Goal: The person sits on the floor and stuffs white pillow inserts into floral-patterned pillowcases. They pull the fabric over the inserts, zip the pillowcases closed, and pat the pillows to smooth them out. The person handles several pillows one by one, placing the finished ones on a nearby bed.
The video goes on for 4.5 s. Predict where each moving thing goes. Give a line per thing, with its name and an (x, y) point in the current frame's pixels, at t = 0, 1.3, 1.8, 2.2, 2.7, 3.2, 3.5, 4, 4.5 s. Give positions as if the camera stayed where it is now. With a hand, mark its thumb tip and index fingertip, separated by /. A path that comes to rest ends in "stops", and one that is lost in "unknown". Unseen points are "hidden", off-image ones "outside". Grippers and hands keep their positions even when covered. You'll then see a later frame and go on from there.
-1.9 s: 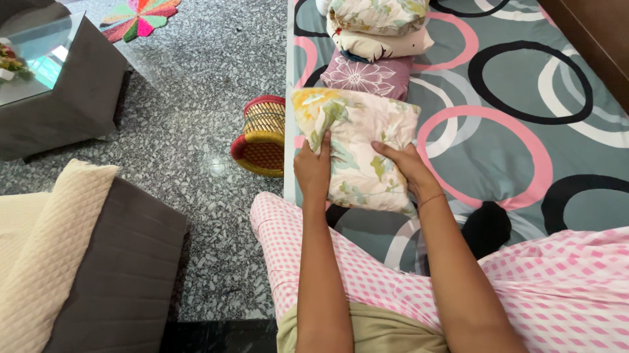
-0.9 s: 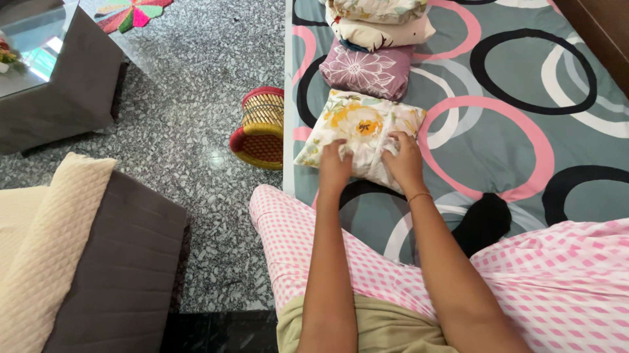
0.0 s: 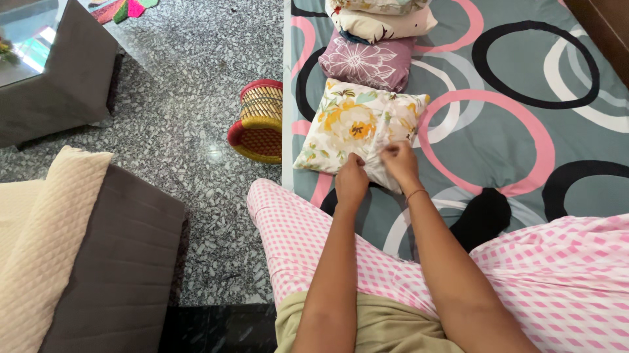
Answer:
floral pillow with yellow flowers: (362, 132) (335, 110) (348, 112) (355, 107) stops
left hand: (360, 167)/(360, 161) (329, 119)/(315, 106) (336, 115)/(314, 106) (357, 109)/(347, 91) (357, 114)/(351, 96) (341, 106)/(334, 89) (346, 121)/(338, 105) (355, 130)/(351, 113) (354, 129)/(346, 111)
right hand: (382, 152)/(393, 147) (341, 121)/(350, 95) (378, 119)/(385, 120) (382, 104)/(388, 88) (367, 115)/(370, 94) (364, 110)/(371, 86) (355, 123)/(364, 103) (358, 132)/(363, 113) (357, 129)/(360, 110)

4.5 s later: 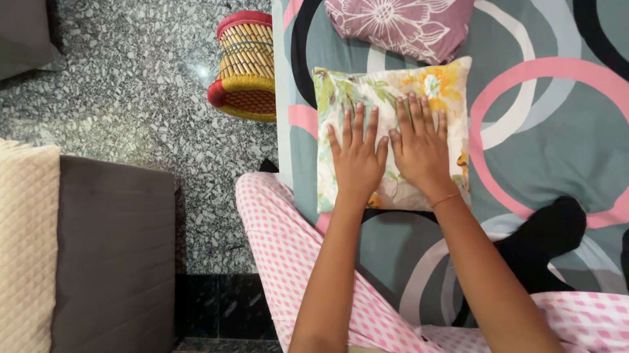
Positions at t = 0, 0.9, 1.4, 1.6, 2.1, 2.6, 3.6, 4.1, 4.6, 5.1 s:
floral pillow with yellow flowers: (393, 137) (401, 136) (424, 119) (424, 116) (422, 119) (428, 119) (426, 135) stops
left hand: (386, 135)/(375, 105) (349, 124)/(311, 118) (384, 113)/(340, 96) (381, 114)/(340, 100) (376, 116)/(338, 103) (377, 120)/(340, 106) (381, 123)/(344, 110) (346, 127)/(328, 113) (324, 125)/(311, 110) (333, 113)/(324, 100)
right hand: (392, 131)/(399, 98) (451, 104)/(487, 87) (475, 98)/(524, 66) (463, 97)/(524, 56) (391, 125)/(414, 82) (384, 108)/(398, 68) (435, 114)/(469, 77) (390, 125)/(417, 82) (344, 161)/(358, 120) (360, 131)/(366, 96)

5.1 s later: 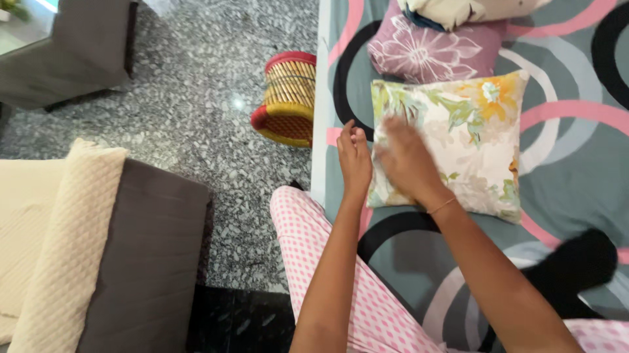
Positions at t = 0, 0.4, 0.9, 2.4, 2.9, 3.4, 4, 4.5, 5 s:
floral pillow with yellow flowers: (447, 145) (448, 147) (430, 155) stops
left hand: (361, 135)/(352, 125) (374, 114)/(372, 115) (375, 118)/(376, 133) (421, 156)/(409, 130) (422, 156)/(411, 126) (437, 172)/(433, 142) (415, 152)/(402, 121) (430, 135)/(421, 105) (458, 141)/(457, 116)
right hand: (384, 150)/(391, 121) (545, 117)/(507, 127) (500, 147)/(486, 147) (444, 141)/(469, 112) (430, 162)/(442, 135) (433, 164)/(442, 136) (433, 162)/(444, 133) (434, 159)/(444, 132) (430, 166)/(440, 140)

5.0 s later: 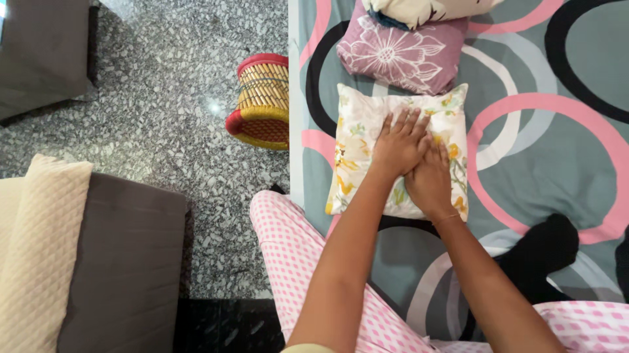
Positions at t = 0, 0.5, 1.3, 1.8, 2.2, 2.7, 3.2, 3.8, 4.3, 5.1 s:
floral pillow with yellow flowers: (400, 152) (400, 152) (406, 151) (505, 111) (614, 98) outside stops
floral pillow with yellow flowers: outside outside outside outside outside outside outside outside (419, 114) (399, 122)
left hand: (431, 137)/(428, 113) (411, 144)/(409, 117) (365, 137)/(330, 134) (471, 112)/(412, 84) (573, 103)/(520, 58) (560, 111)/(554, 71) outside outside (355, 131)/(340, 133) (435, 148)/(409, 110)
right hand: (405, 162)/(413, 136) (405, 156)/(414, 127) (455, 140)/(481, 130) (549, 107)/(567, 98) outside (593, 114)/outside (487, 36)/(513, 13) outside/(494, 2) (452, 152)/(447, 166) (447, 166)/(442, 162)

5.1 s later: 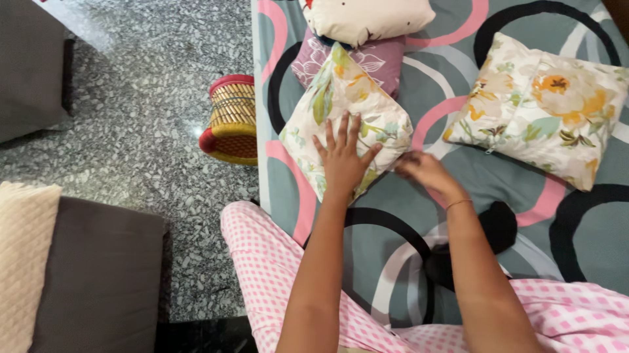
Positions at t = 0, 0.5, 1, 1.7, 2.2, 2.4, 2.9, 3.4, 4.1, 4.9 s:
floral pillow with yellow flowers: (346, 123) (347, 122) (348, 121) (348, 123) (348, 127) (350, 127) (352, 129) (363, 122) stops
left hand: (382, 145)/(357, 114) (382, 149)/(360, 117) (385, 154)/(362, 120) (386, 155)/(363, 121) (386, 157)/(364, 123) (387, 158)/(366, 124) (390, 160)/(368, 128) (315, 122)/(313, 117) (403, 173)/(400, 164) (374, 73)/(372, 65)
right hand: (399, 163)/(395, 161) (410, 138)/(406, 139) (414, 145)/(412, 144) (435, 137)/(435, 131) (441, 130)/(444, 121) (407, 141)/(413, 137) (402, 132)/(404, 122) (330, 179)/(329, 150) (408, 168)/(425, 150) (395, 145)/(404, 131)

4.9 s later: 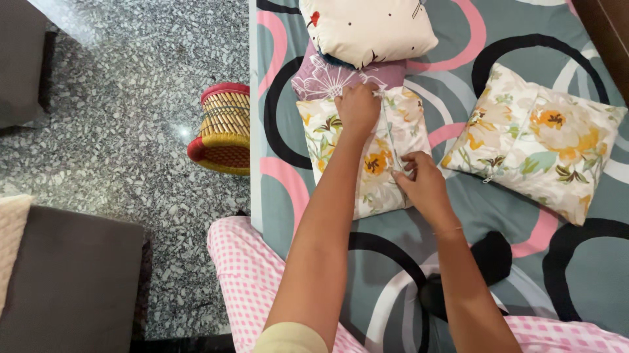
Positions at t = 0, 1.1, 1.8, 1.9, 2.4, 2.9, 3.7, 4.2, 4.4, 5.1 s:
floral pillow with yellow flowers: (366, 149) (378, 159) (385, 156) (386, 155) (383, 151) (376, 151) (381, 149) (375, 146) stops
left hand: (376, 97)/(375, 88) (399, 129)/(399, 126) (413, 129)/(415, 122) (414, 135)/(416, 133) (404, 163)/(407, 158) (399, 147)/(400, 147) (407, 179)/(407, 177) (405, 176)/(407, 171) (405, 181)/(406, 181) (409, 210)/(407, 211)
right hand: (395, 174)/(405, 160) (409, 110)/(412, 106) (416, 105)/(416, 102) (412, 102)/(422, 99) (418, 91)/(430, 87) (395, 125)/(414, 132) (400, 123)/(423, 134) (406, 153)/(414, 158) (404, 149)/(413, 155) (406, 184)/(424, 183)

